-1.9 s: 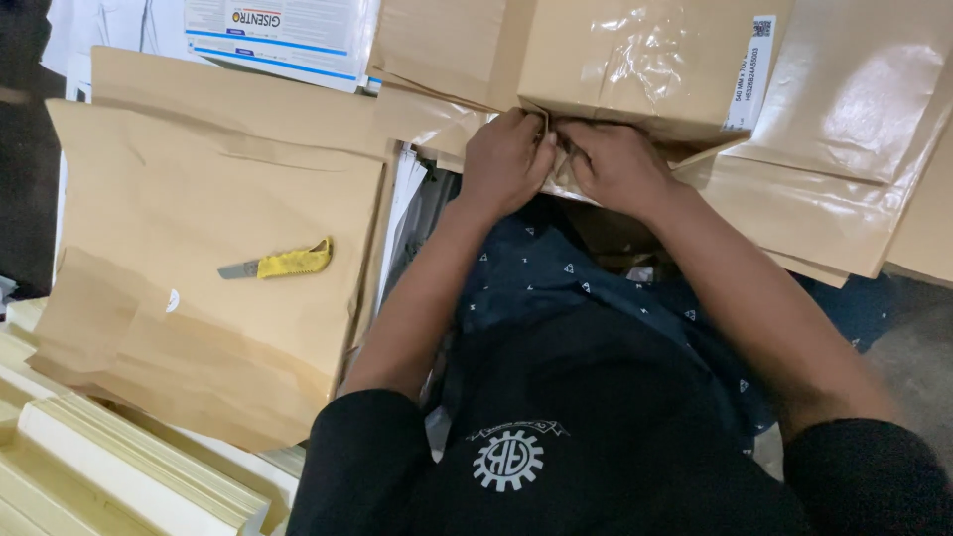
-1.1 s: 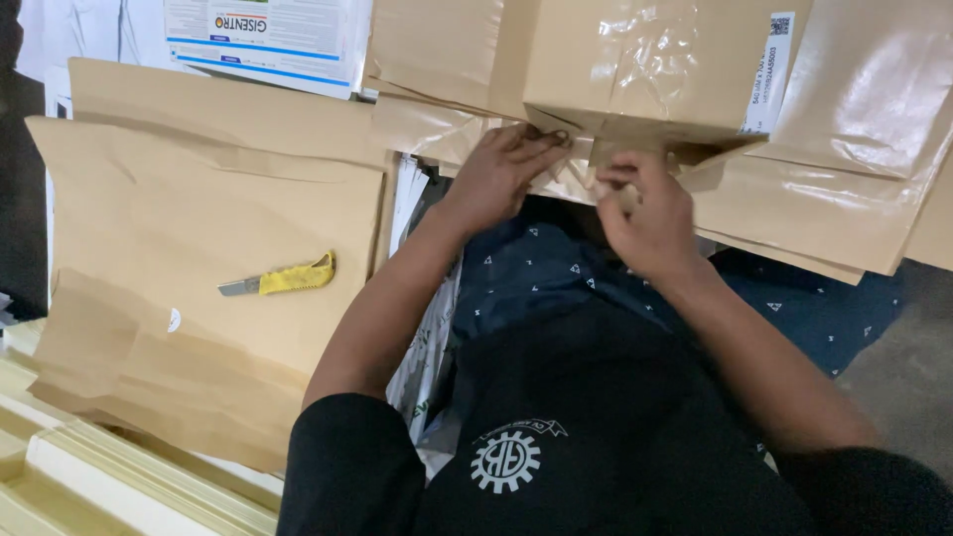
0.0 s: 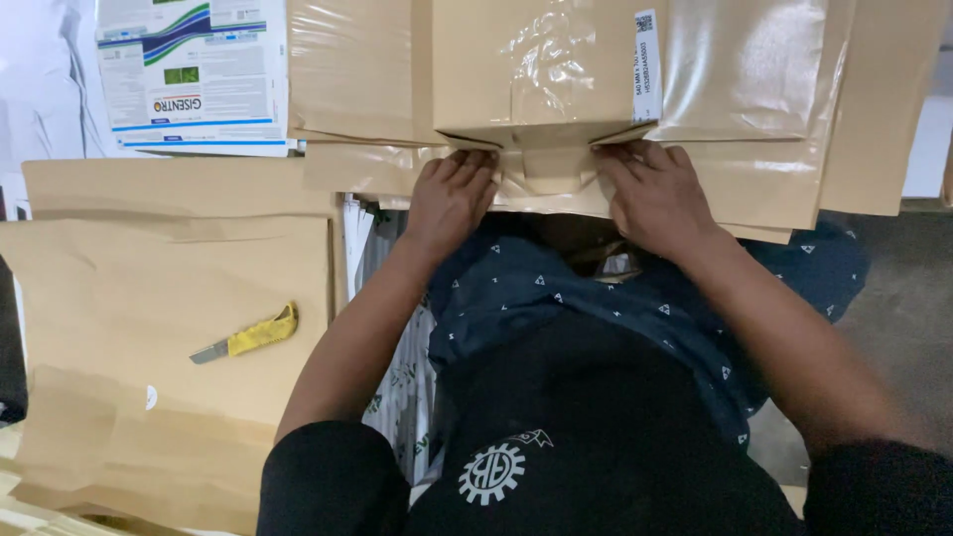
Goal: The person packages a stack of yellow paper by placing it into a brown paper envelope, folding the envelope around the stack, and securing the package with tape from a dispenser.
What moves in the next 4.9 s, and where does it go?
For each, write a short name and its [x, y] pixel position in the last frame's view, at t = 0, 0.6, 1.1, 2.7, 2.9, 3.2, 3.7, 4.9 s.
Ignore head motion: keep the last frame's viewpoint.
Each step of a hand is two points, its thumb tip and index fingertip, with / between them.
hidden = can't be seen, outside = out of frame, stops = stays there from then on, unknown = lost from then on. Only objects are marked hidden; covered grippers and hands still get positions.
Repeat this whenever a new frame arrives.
brown paper-wrapped package: [545, 74] [548, 58] [546, 56] [537, 22] [548, 39] stops
orange and blue tape dispenser: hidden hidden hidden hidden hidden [873, 124] [560, 248] [540, 155]
left hand: [489, 183]/[493, 155] [476, 170]/[471, 148] [487, 149]/[500, 57] [495, 145]/[489, 63] [494, 148]/[486, 63] [502, 143]/[497, 62] [485, 108]/[499, 49] [516, 120]/[503, 50]
right hand: [623, 190]/[601, 153] [591, 157]/[591, 153] [579, 151]/[580, 149] unknown

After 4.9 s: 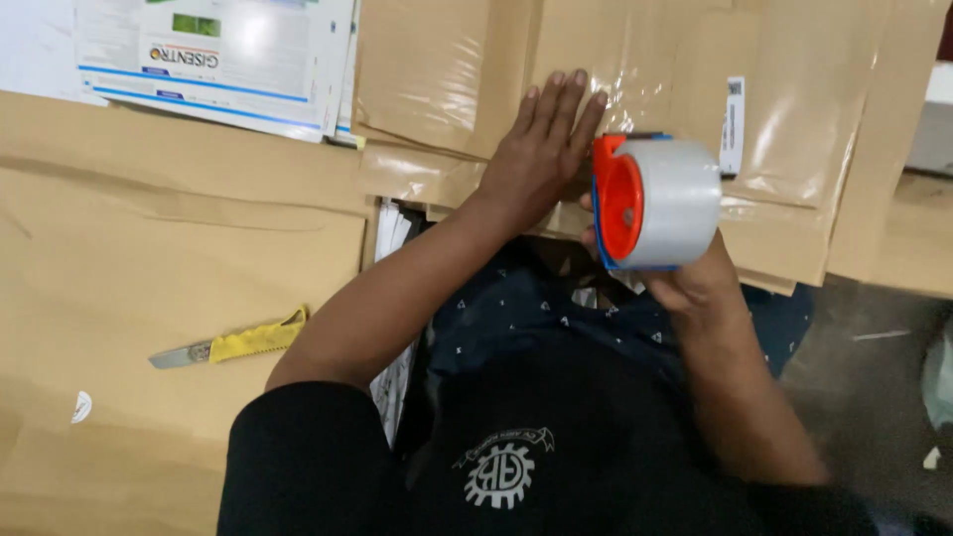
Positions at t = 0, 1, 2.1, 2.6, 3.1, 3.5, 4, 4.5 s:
orange and blue tape dispenser: [652, 201] [658, 339] [639, 247] [657, 274] [433, 282] [739, 252] [771, 228] [828, 221]
left hand: [591, 159]/[602, 93] [630, 312]/[627, 313] [503, 151]/[503, 130] [584, 111]/[603, 58] [457, 267]/[440, 161] [652, 198]/[677, 77] [612, 205]/[684, 89] [660, 212]/[700, 90]
right hand: [660, 200]/[634, 162] [642, 382]/[673, 272] [618, 293]/[595, 238] [618, 309]/[594, 262] [433, 332]/[419, 315] [724, 297]/[690, 254] [751, 280]/[719, 225] [793, 271]/[763, 217]

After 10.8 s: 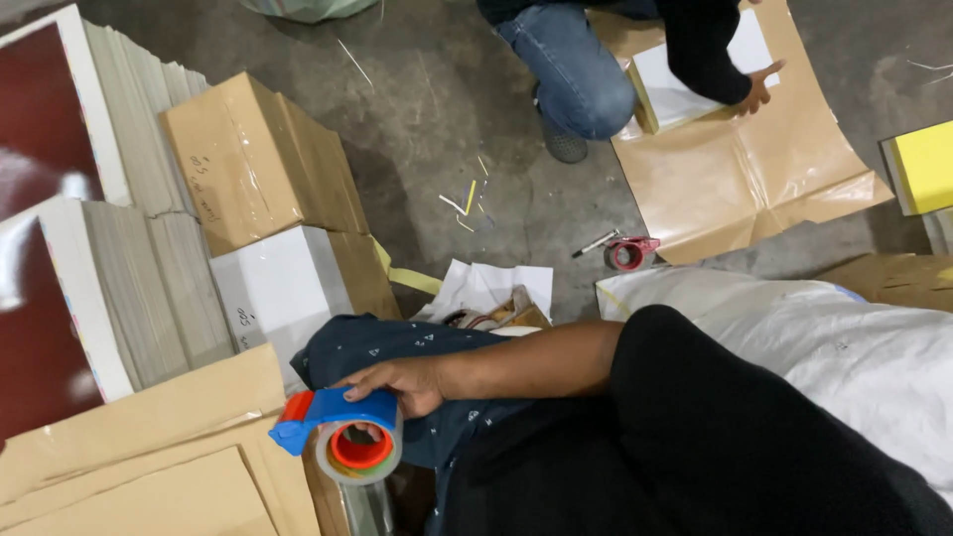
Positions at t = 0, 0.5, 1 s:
orange and blue tape dispenser: [345, 430] [359, 432] [235, 408]
right hand: [349, 396]/[324, 412] [359, 386]/[358, 409] [266, 395]/[231, 383]

